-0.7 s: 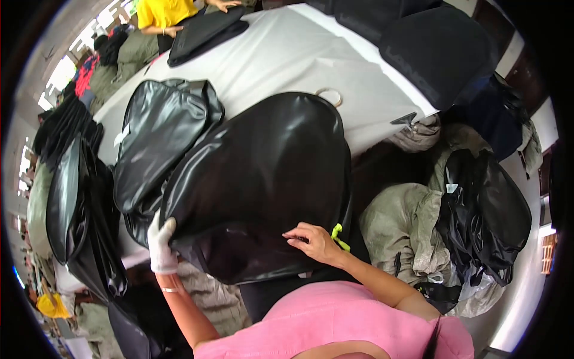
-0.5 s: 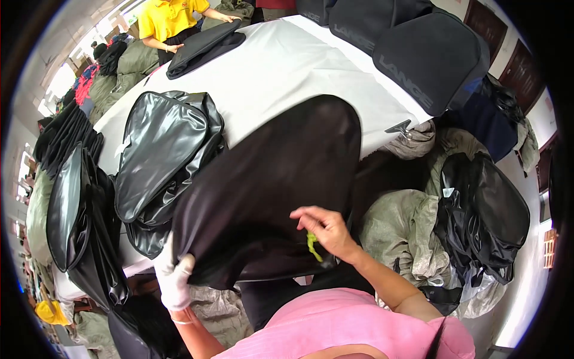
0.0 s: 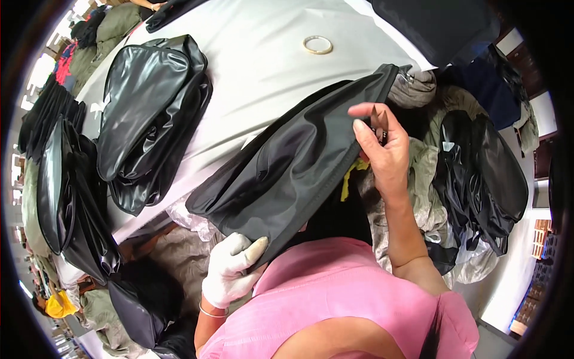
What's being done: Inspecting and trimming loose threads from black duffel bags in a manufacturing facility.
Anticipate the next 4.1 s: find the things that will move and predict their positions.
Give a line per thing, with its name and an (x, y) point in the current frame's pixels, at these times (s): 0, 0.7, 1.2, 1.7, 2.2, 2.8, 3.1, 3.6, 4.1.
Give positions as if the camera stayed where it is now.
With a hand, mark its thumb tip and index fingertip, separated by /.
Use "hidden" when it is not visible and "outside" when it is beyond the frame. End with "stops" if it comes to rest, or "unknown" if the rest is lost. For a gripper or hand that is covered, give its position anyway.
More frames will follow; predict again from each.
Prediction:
black duffel bag: (296, 166) (328, 191) (325, 150) (319, 158) (309, 152) (320, 173) (322, 165) (347, 166) (364, 207)
thread snips with neon yellow ribbon: (380, 136) (375, 242) (403, 217) (395, 208) (411, 90) (403, 74) (397, 94) (414, 112) hidden
left hand: (262, 265)/(264, 245) (276, 165)/(272, 148) (225, 146)/(231, 125) (234, 136)/(236, 119) (237, 123)/(247, 116) (290, 184)/(270, 160) (297, 183)/(276, 161) (313, 185)/(305, 180) (336, 177)/(336, 175)
right hand: (354, 124)/(350, 114) (353, 241)/(345, 250) (375, 215)/(372, 224) (374, 201)/(368, 206) (376, 85)/(377, 77) (368, 67)/(369, 62) (364, 89)/(370, 89) (402, 114)/(391, 114) (354, 187)/(334, 158)

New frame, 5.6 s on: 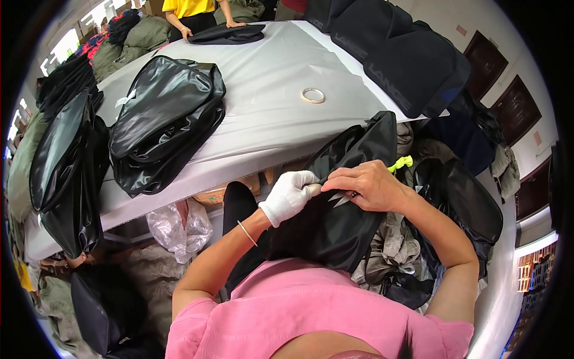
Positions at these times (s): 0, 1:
thread snips with neon yellow ribbon: (345, 196) (346, 223)
left hand: (319, 189)/(316, 190) (322, 192)/(327, 170)
right hand: (346, 194)/(327, 188) (350, 215)/(347, 214)

